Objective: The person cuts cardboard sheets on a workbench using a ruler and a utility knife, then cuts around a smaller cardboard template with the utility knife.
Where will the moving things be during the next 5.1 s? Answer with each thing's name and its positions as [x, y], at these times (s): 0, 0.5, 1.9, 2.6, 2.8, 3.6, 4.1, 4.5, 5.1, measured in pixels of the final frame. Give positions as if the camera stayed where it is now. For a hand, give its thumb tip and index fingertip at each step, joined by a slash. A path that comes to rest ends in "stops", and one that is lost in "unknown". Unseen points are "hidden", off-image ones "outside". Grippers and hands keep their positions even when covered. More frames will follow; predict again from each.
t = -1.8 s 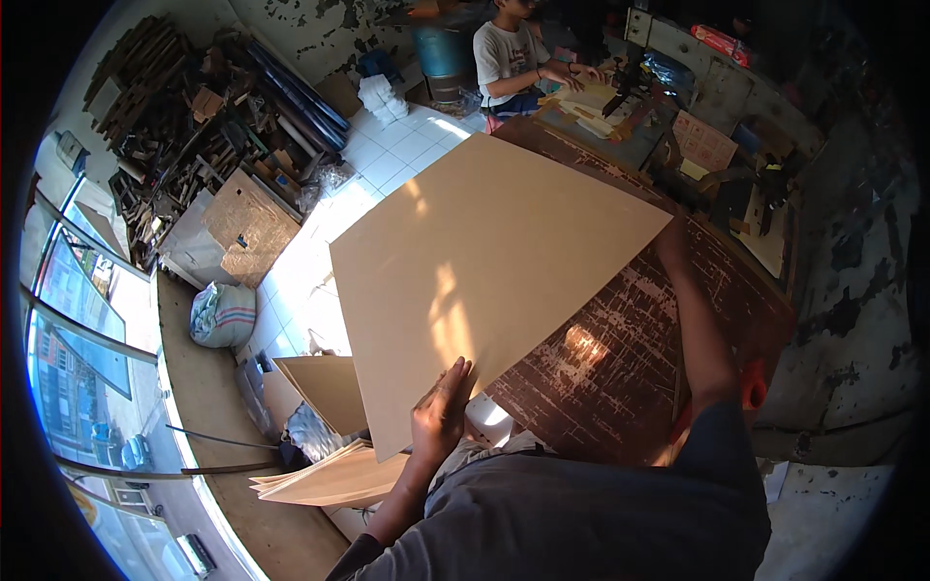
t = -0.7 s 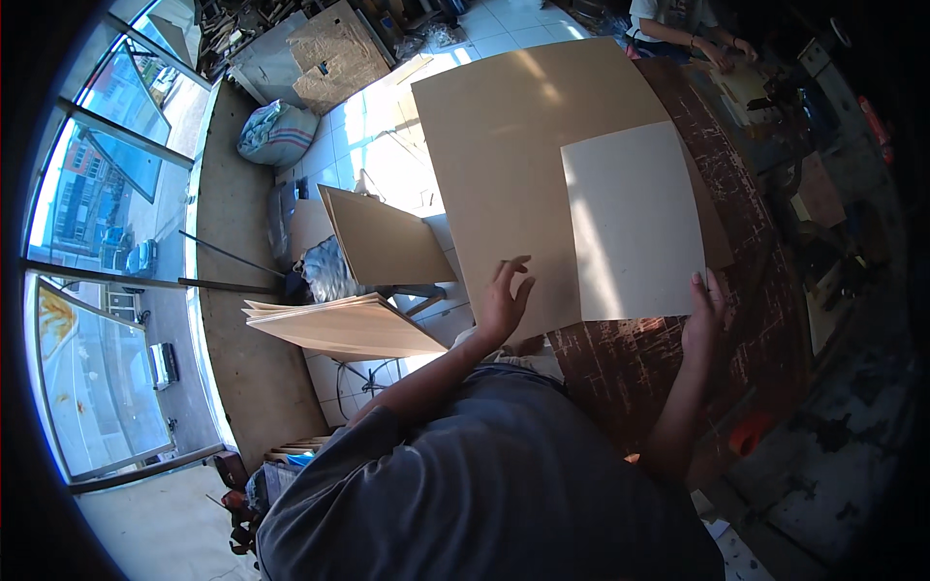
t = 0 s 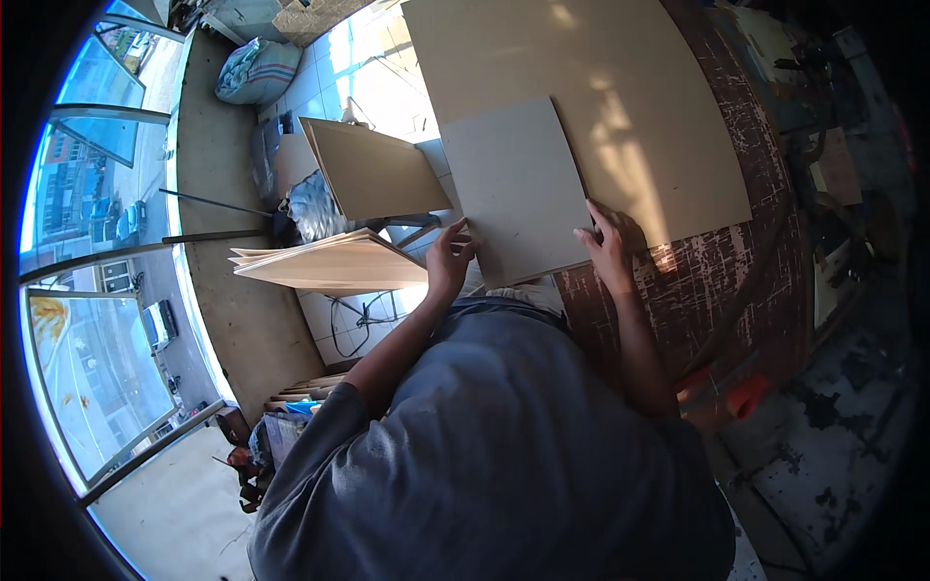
left hand: [477, 243]/[465, 219] [475, 241]/[468, 226] [472, 180]/[448, 144] [476, 160]/[460, 126] [475, 157]/[462, 127] [478, 179]/[449, 146] [480, 194]/[458, 160] [480, 199]/[454, 162] [481, 202]/[451, 166]
right hand: [581, 232]/[591, 201] [585, 241]/[593, 205] [589, 251]/[592, 219] [598, 265]/[589, 242] [600, 266]/[589, 242] [599, 264]/[593, 241] [601, 264]/[594, 241] [600, 263]/[603, 248] [579, 271]/[599, 250]

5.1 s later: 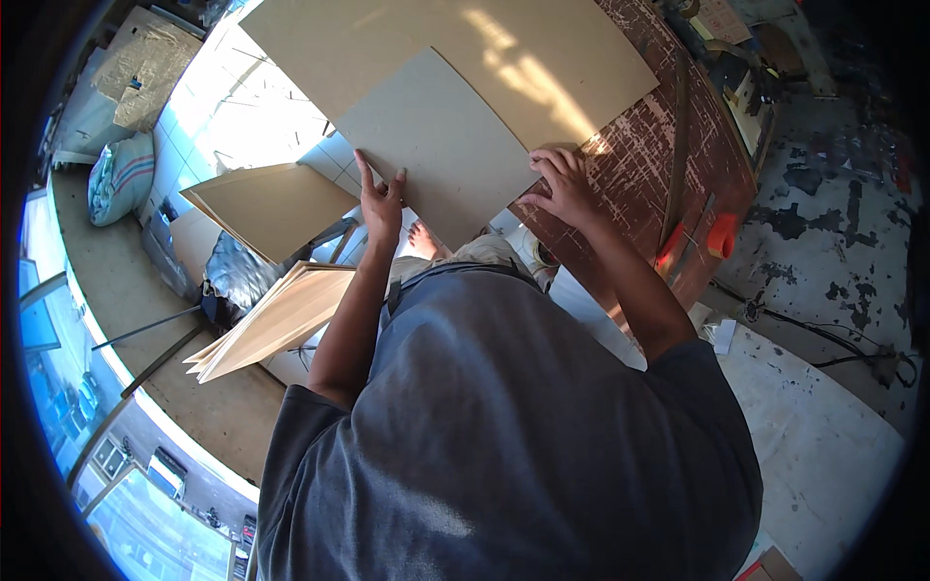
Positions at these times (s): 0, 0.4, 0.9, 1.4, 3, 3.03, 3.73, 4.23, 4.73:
red utility knife: [671, 247] [671, 247] [671, 247] [671, 247] [623, 188] [613, 187] [547, 168] [550, 176] [551, 169]
left hand: [402, 175]/[355, 156] [446, 242]/[424, 190] [442, 253]/[436, 211] [439, 252]/[433, 215] [506, 185]/[467, 121] [508, 184]/[469, 121] [517, 184]/[477, 126] unknown
right hand: [526, 196]/[535, 168] [525, 190]/[533, 166] [531, 179]/[523, 166] [528, 177]/[519, 168] [612, 198]/[613, 197] [599, 194]/[599, 192] [541, 182]/[551, 184] [544, 188]/[558, 193] [547, 183]/[560, 187]

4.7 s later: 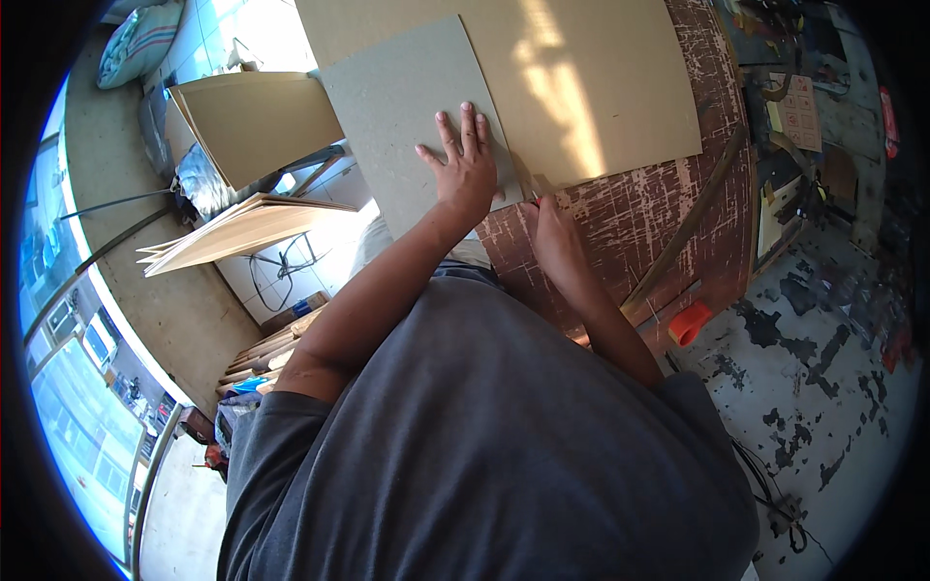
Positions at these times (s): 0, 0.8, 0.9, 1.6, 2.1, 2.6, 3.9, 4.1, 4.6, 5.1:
red utility knife: [533, 202] [529, 212] [534, 213] [527, 84] [472, 31] [474, 38] [483, 41] [478, 29] [470, 29] [489, 42]
right hand: [528, 206]/[542, 213] [524, 215]/[538, 224] [525, 215]/[540, 224] [527, 96]/[539, 99] [482, 40]/[487, 48] [490, 55]/[492, 55] [500, 54]/[501, 54] [493, 45]/[502, 47] [487, 44]/[497, 50] [500, 55]/[505, 55]

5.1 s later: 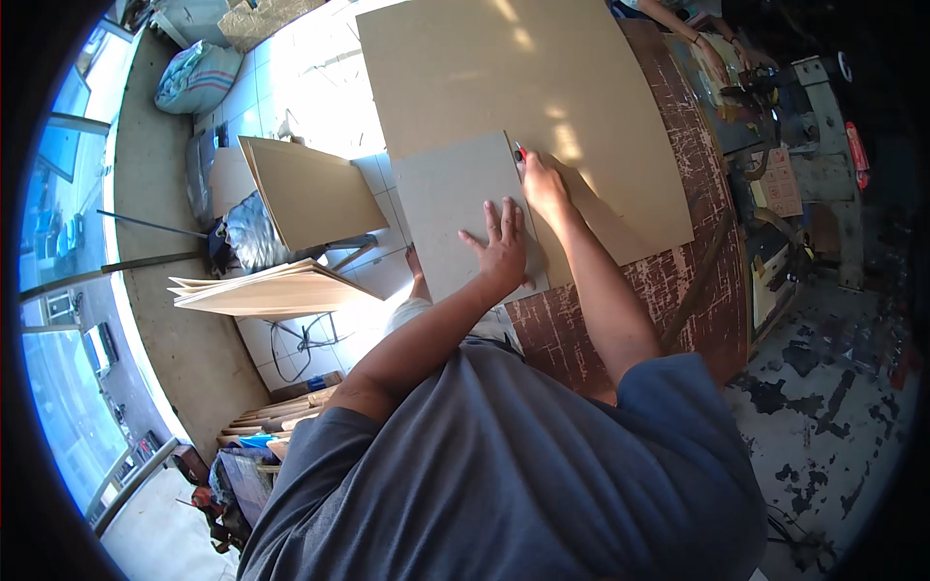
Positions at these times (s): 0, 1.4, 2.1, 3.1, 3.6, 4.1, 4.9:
large brown cardboard sheet: [526, 142] [588, 208] [574, 202] [568, 169] stops
small grey cardboard template: [468, 221] [541, 291] [552, 305] [486, 141] stops
red utility knife: [520, 154] [664, 320] [611, 362] [586, 201] [571, 201] [559, 208] hidden
left hand: [528, 284]/[517, 211] [489, 296]/[477, 309] [490, 272]/[479, 257] [411, 93]/[409, 96] [406, 97]/[394, 95] stops
right hand: [527, 165]/[530, 164] [651, 311]/[647, 312] [595, 358]/[610, 356] [562, 196]/[571, 203] [543, 196]/[566, 196] [540, 202]/[565, 199] [456, 239]/[474, 230]

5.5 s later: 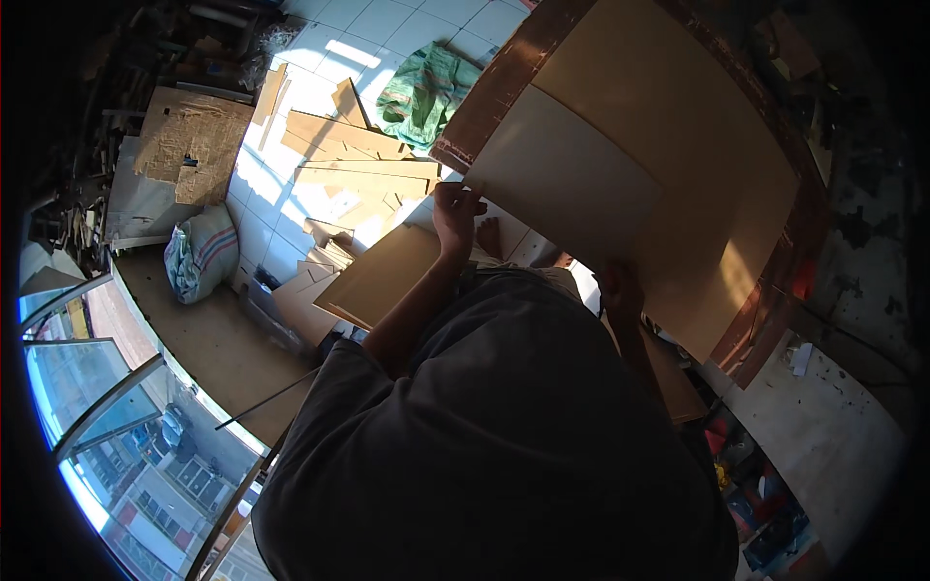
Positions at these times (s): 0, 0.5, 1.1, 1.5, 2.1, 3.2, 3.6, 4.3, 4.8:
red utility knife: hidden hidden [600, 281] [598, 279] [619, 252] [549, 94] stops
left hand: [480, 189]/[464, 186] [481, 187]/[470, 183] [506, 145]/[485, 123] [527, 137]/[492, 109] [553, 162]/[527, 118] [584, 178]/[537, 118] unknown
right hand: [599, 274]/[608, 264] [600, 275]/[609, 265] [590, 280]/[599, 267] [587, 282]/[596, 266] [616, 260]/[619, 245] [558, 103]/[566, 100] [564, 106]/[570, 102] stops

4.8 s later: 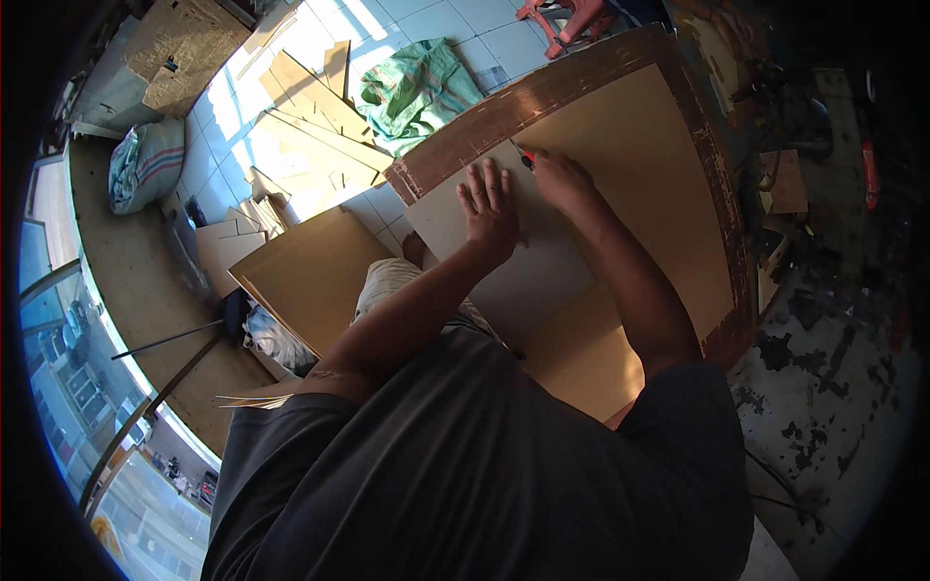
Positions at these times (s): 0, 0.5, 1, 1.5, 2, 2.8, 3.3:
red utility knife: [527, 155] [530, 143] [525, 146] [536, 161] [640, 291] [655, 329] [655, 329]
right hand: [538, 165]/[541, 161] [536, 155]/[545, 152] [533, 155]/[540, 152] [542, 171]/[547, 168] [635, 297]/[643, 298] [615, 291]/[634, 293] [609, 280]/[629, 277]

